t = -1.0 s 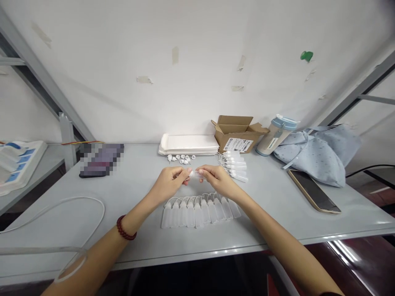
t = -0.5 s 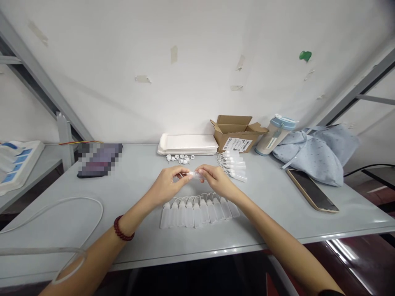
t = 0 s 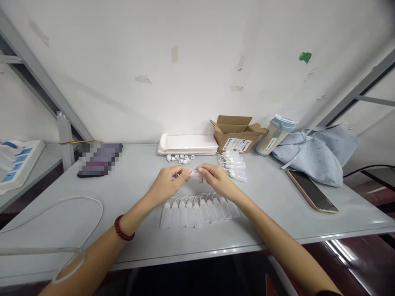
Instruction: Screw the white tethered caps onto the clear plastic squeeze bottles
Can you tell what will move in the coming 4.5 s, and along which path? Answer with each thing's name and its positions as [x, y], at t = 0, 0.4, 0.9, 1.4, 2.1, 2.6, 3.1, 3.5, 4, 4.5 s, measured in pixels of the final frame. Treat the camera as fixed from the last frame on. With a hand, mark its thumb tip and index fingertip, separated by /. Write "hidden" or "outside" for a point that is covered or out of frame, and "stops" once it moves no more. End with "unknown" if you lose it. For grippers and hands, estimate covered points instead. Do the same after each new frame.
clear squeeze bottle with white tethered cap: [195, 173] [198, 171] [199, 172] [204, 162] [239, 149] [236, 150] [235, 152] stops
left hand: [192, 170]/[189, 182] [190, 166]/[187, 180] [194, 174]/[193, 177] [183, 162]/[189, 166] [170, 164]/[176, 162] [170, 165]/[176, 163] [171, 165]/[175, 162] [171, 165]/[175, 164] [171, 166]/[176, 167] [172, 167]/[177, 167]
right hand: [198, 168]/[196, 178] [197, 173]/[195, 169] [200, 171]/[199, 175] [208, 161]/[205, 165] [241, 151]/[239, 147] [237, 152]/[236, 147] [241, 149]/[241, 144] [238, 155]/[241, 159] [233, 207]/[242, 205] [232, 209]/[241, 205]

